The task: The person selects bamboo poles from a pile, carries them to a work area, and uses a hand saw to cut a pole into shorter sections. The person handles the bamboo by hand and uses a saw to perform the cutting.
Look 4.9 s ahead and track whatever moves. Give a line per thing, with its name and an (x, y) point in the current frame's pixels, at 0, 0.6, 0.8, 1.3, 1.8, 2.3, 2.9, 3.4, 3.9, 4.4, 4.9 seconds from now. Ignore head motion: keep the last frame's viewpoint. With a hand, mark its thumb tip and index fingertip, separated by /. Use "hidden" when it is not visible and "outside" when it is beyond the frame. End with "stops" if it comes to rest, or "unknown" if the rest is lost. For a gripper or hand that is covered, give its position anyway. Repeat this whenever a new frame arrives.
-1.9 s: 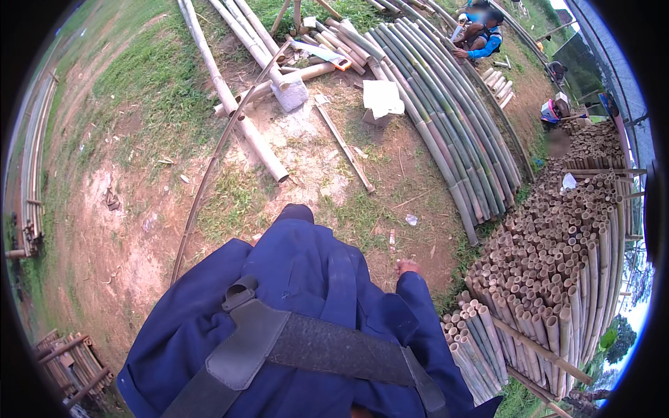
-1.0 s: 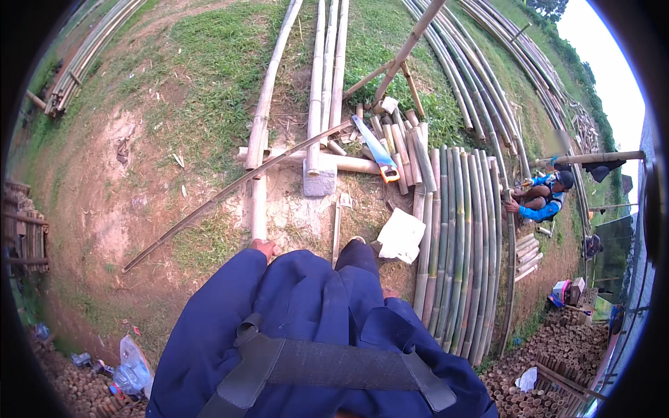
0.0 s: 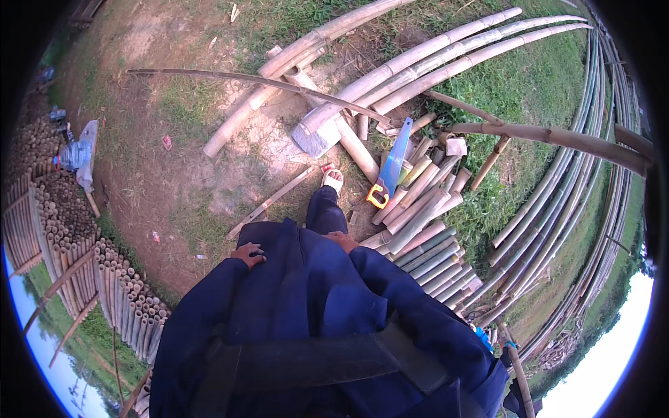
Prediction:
long thin dark bamboo strip: (261, 80) (261, 80) (261, 80) (261, 80) (261, 80) (261, 80) (284, 65) (291, 68) (312, 87) (313, 90) (297, 104)
thick pale bamboo pole: (387, 71) (387, 71) (387, 71) (387, 71) (387, 71) (387, 71) (366, 94) (361, 94) (372, 89) (365, 99) (322, 122)
left hand: (264, 257)/(262, 251) (272, 309)/(271, 311) (271, 303)/(272, 306) (266, 257)/(258, 247) (273, 257)/(264, 247) (259, 232)/(252, 227) (319, 127)/(307, 116) (301, 114)/(291, 110) (309, 121)/(306, 115) (291, 135)/(290, 131) (246, 170)/(241, 160)
right hand: (326, 248)/(323, 237) (324, 283)/(331, 283) (328, 266)/(331, 260) (328, 189)/(327, 176) (331, 195)/(330, 186) (336, 194)/(336, 187) (364, 118)/(374, 101) (372, 113)/(374, 108) (383, 138)/(393, 134) (378, 142)/(389, 140) (378, 150)/(382, 145)

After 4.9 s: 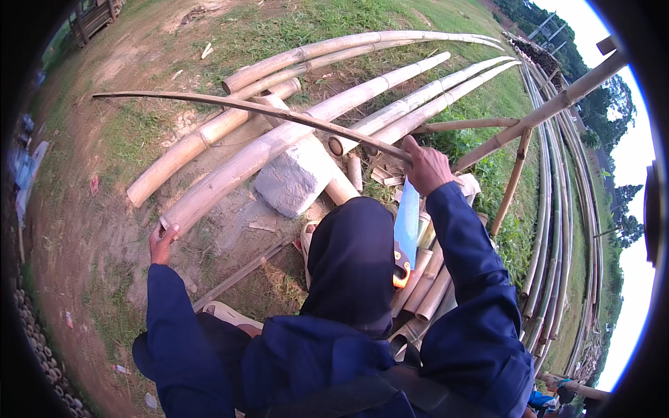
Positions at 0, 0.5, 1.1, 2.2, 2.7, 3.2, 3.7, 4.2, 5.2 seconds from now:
long thin dark bamboo strip: (267, 110) (263, 116) (257, 123) (228, 101) (134, 178) (130, 267) stops
thick pale bamboo pole: (308, 120) (305, 137) (302, 129) (282, 145) (273, 157) (270, 162) (259, 162) (197, 203) (211, 223)
short pale bamboo slat: (238, 276) (238, 276) (238, 276) (238, 276) (238, 276) (238, 276) (238, 276) (238, 276) (218, 298)
left hand: (173, 226)/(170, 215) (199, 257)/(174, 231) (182, 242)/(169, 224) (188, 238)/(174, 226) (199, 243)/(179, 229) (196, 244)/(179, 231) (167, 242)/(168, 237) (88, 328)/(94, 325) (127, 371)/(116, 350)
right hand: (401, 161)/(407, 150) (396, 165)/(403, 157) (379, 179)/(387, 166) (382, 139)/(390, 135) (294, 114)/(293, 96) (265, 125)/(246, 109) (316, 109)/(309, 78) (368, 148)/(365, 136) (273, 261)/(270, 253)

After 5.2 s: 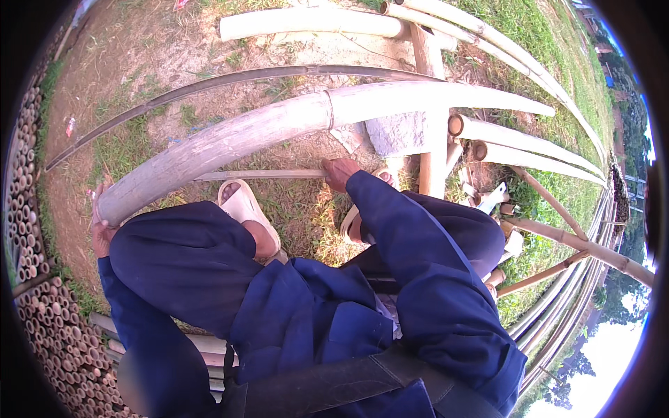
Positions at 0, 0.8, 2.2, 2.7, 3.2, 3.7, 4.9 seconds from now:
thick pale bamboo pole: (332, 108) (332, 93) (331, 99) (331, 99) (331, 99) (331, 99) (396, 93)
short pale bamboo slat: (246, 175) (215, 188) (217, 128) (214, 117) (220, 116) (227, 119) (364, 89)
hand saw with orange handle: (492, 200) (492, 200) hidden hidden hidden hidden (453, 237)
left hand: (103, 210)/(104, 179) (102, 147)/(112, 139) (97, 156)/(102, 143) (108, 157)/(108, 151) (102, 156)/(107, 156) (158, 99)/(140, 79) (345, 107)/(358, 73)
right hand: (331, 179)/(333, 170) (340, 179)/(343, 164) (383, 129)/(393, 108) (381, 111)/(380, 84) (374, 108)/(368, 84) (376, 106)/(370, 73) (404, 264)/(419, 259)

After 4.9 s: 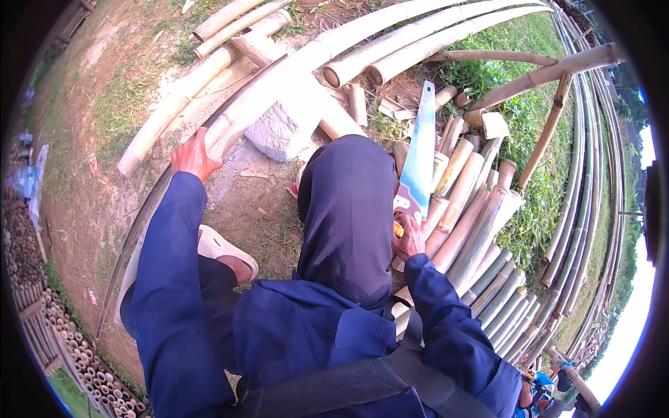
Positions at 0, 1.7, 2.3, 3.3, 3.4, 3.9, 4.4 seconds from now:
thick pale bamboo pole: (243, 113) (233, 133) (229, 132) (230, 131) (226, 135) (223, 137) (220, 146)
short pale bamboo slat: (209, 141) (167, 211) (164, 211) (164, 207) (161, 212) (152, 224) (151, 213)
hand saw with orange handle: (418, 167) (268, 135) (253, 122) (255, 120) (293, 162) (248, 117) (252, 115)
left hand: (215, 163)/(200, 133) (222, 166)/(208, 135) (221, 163)/(205, 133) (220, 163)/(208, 133) (218, 164)/(205, 135) (203, 144)/(184, 124) (175, 177)/(165, 168)
right hand: (387, 229)/(398, 214) (302, 176)/(304, 170) (288, 171)/(292, 173) (289, 171)/(289, 166) (330, 209)/(323, 192) (280, 155)/(285, 157) (283, 155)/(284, 150)

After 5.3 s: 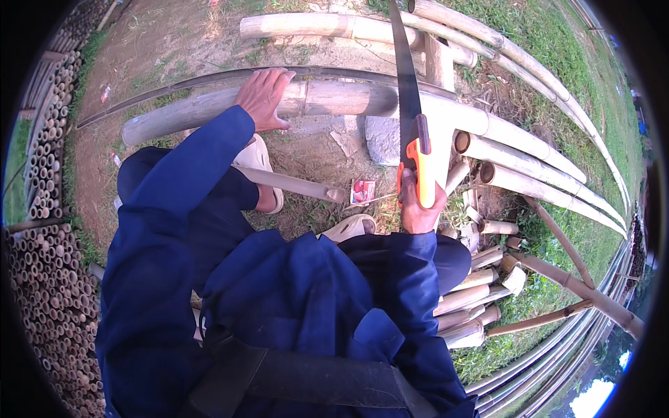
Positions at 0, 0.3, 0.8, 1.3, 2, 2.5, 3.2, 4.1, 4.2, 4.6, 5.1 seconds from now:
hand saw with orange handle: (412, 115) (410, 114) (406, 139) (403, 173) (407, 114) (404, 134) (407, 133) (408, 123) (401, 121) (396, 158) (394, 189)
right hand: (404, 174)/(407, 162) (400, 178)/(405, 169) (394, 199)/(395, 196) (390, 233)/(394, 220) (396, 173)/(396, 182) (388, 195)/(390, 194) (390, 204)/(391, 200) (394, 194)/(394, 194) (390, 177)/(389, 176) (379, 222)/(383, 216) (379, 247)/(382, 239)

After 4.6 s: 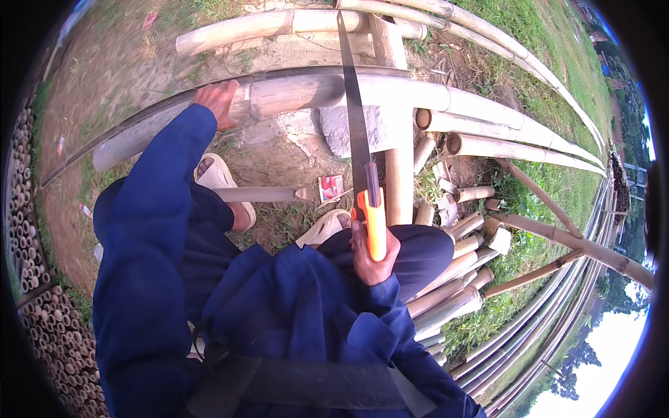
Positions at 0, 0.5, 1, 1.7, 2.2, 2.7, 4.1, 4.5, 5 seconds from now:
hand saw with orange handle: (361, 155) (364, 187) (365, 187) (357, 133) (364, 172) (362, 198) (368, 184) (367, 201) (368, 166)
right hand: (355, 223)/(358, 215) (360, 249)/(361, 240) (360, 250)/(364, 237) (351, 204)/(353, 201) (355, 244)/(358, 238) (355, 256)/(359, 244) (362, 252)/(368, 239) (361, 258)/(366, 244) (361, 230)/(363, 223)

